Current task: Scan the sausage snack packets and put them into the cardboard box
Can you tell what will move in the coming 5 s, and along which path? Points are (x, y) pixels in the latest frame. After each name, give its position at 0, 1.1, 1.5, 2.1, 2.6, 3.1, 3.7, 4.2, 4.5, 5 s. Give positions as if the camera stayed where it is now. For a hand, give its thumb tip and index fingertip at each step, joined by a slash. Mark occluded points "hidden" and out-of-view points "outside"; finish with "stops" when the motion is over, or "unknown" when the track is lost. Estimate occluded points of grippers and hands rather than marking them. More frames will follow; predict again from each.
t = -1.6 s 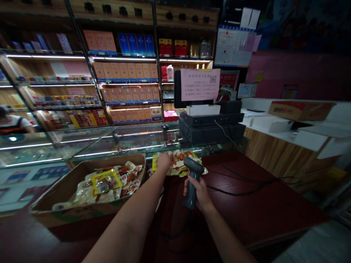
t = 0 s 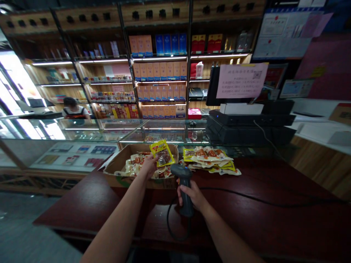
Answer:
gray handheld barcode scanner: (185, 186) (225, 176) (240, 177) (204, 174) (192, 175) (191, 176) (188, 182) (184, 184) stops
yellow-bordered snack packet: (162, 153) (202, 151) (212, 150) stops
sausage snack packet: hidden hidden hidden (166, 156) (164, 156) (155, 146) (154, 155) stops
left hand: (161, 156)/(162, 153) (201, 153)/(201, 150) (208, 153)/(202, 150) (160, 152)/(156, 153) (160, 158)/(160, 156) (160, 151)/(159, 148) (161, 160)/(156, 150) (160, 162)/(157, 152) (160, 163)/(158, 151) (161, 162)/(158, 159)
right hand: (180, 186)/(178, 182) (220, 171)/(216, 170) (235, 174)/(230, 173) (199, 171)/(197, 170) (188, 174)/(186, 172) (187, 175)/(185, 172) (184, 181)/(180, 177) (180, 184)/(178, 180) stops

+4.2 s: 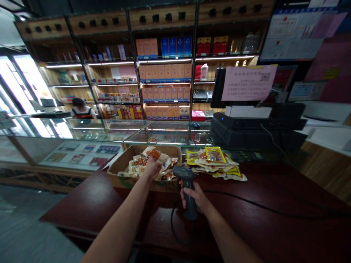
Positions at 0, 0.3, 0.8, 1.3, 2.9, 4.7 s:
gray handheld barcode scanner: (188, 188) (187, 187) (187, 187) (211, 178) (194, 183) (195, 180)
sausage snack packet: (156, 155) (157, 155) (157, 155) (183, 152) (197, 155) (197, 155)
left hand: (163, 164)/(160, 154) (163, 165)/(161, 153) (165, 164)/(161, 161) (186, 155)/(185, 152) unknown
right hand: (183, 188)/(181, 183) (182, 188)/(180, 184) (181, 188)/(180, 184) (206, 176)/(204, 175) (190, 181)/(188, 177) (190, 179)/(189, 176)

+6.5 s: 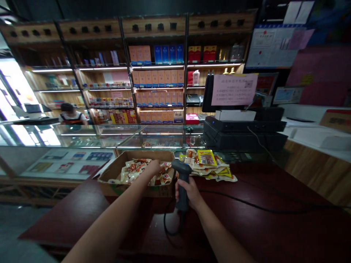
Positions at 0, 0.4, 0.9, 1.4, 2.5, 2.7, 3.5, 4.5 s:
gray handheld barcode scanner: (183, 180) (184, 185) (182, 187) (184, 186) (190, 180) (205, 176) (226, 181) (192, 191)
sausage snack packet: (164, 167) (164, 166) (155, 159) (156, 164) (162, 164) (180, 159) (196, 156) (193, 158)
left hand: (164, 167)/(160, 169) (161, 170)/(159, 170) (158, 163)/(157, 163) (160, 167)/(157, 167) (164, 167)/(162, 167) (179, 160)/(179, 161) (192, 156)/(190, 156) (159, 165)/(158, 164)
right hand: (178, 180)/(178, 178) (180, 186)/(179, 182) (178, 189)/(175, 184) (180, 187)/(177, 182) (186, 178)/(185, 176) (200, 173)/(200, 175) (221, 178)/(219, 178) (188, 191)/(185, 187)

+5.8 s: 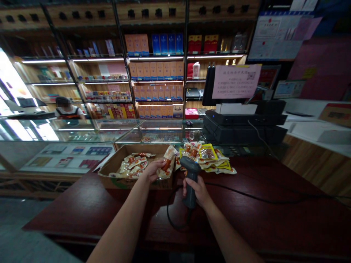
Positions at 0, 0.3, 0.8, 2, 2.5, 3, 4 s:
gray handheld barcode scanner: (191, 178) (192, 177) (227, 196) (212, 189) (199, 185) (197, 185) (196, 180)
sausage snack packet: (167, 163) (167, 163) (188, 163) (232, 184) stops
sausage snack packet: hidden hidden hidden hidden (151, 161) (159, 158) (169, 170)
left hand: (166, 164)/(168, 161) (166, 163)/(167, 161) (188, 167)/(188, 164) (156, 167)/(159, 165) (154, 164)/(152, 165) (158, 151)/(159, 152) (170, 170)/(173, 159)
right hand: (186, 178)/(185, 175) (187, 178)/(186, 175) (222, 193)/(218, 189) (207, 187)/(203, 182) (195, 185)/(191, 180) (194, 186)/(190, 181) (192, 181)/(190, 178)

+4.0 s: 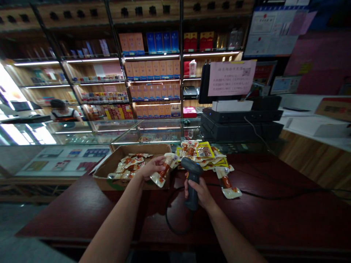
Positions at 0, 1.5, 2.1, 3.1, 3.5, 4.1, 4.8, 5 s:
gray handheld barcode scanner: (192, 179) (258, 199) (217, 189) (191, 183) (192, 183) (193, 181) (210, 185) (234, 193)
sausage snack packet: (165, 169) (224, 182) hidden (220, 182) stops
sausage snack packet: (160, 172) (160, 172) hidden (155, 151) (165, 162) (164, 164) (178, 161) (203, 175)
left hand: (165, 170)/(170, 158) (224, 182)/(220, 177) (175, 160)/(176, 160) (155, 150)/(159, 152) (164, 162)/(169, 158) (165, 164)/(169, 162) (176, 162)/(179, 157) (197, 171)/(199, 169)
right hand: (188, 180)/(186, 177) (251, 194)/(246, 194) (212, 186)/(209, 182) (187, 183)/(185, 179) (187, 183)/(185, 179) (187, 181)/(187, 179) (205, 182)/(203, 178) (227, 189)/(224, 188)

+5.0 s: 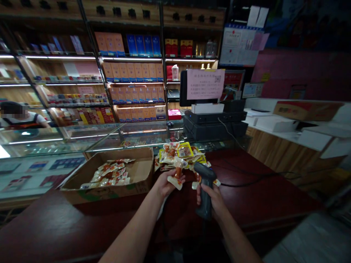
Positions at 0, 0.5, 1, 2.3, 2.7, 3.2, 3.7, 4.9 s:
gray handheld barcode scanner: (206, 186) (220, 190) (186, 183) (169, 181) (170, 182) (167, 182) (167, 173) (206, 188)
sausage snack packet: (178, 173) (199, 177) (175, 177) (175, 177) (175, 177) (175, 177) (175, 177) hidden
sausage snack packet: hidden hidden hidden (130, 150) (143, 160) (139, 158) (138, 159) hidden
left hand: (176, 171)/(179, 169) (191, 176)/(190, 172) (155, 162)/(156, 160) (133, 153)/(134, 153) (144, 159)/(145, 158) (145, 159)/(142, 160) (145, 161)/(140, 164) unknown
right hand: (200, 183)/(199, 183) (214, 187)/(212, 189) (180, 180)/(180, 178) (164, 182)/(164, 178) (165, 183)/(163, 179) (163, 185)/(162, 180) (160, 174)/(161, 171) (200, 184)/(200, 187)

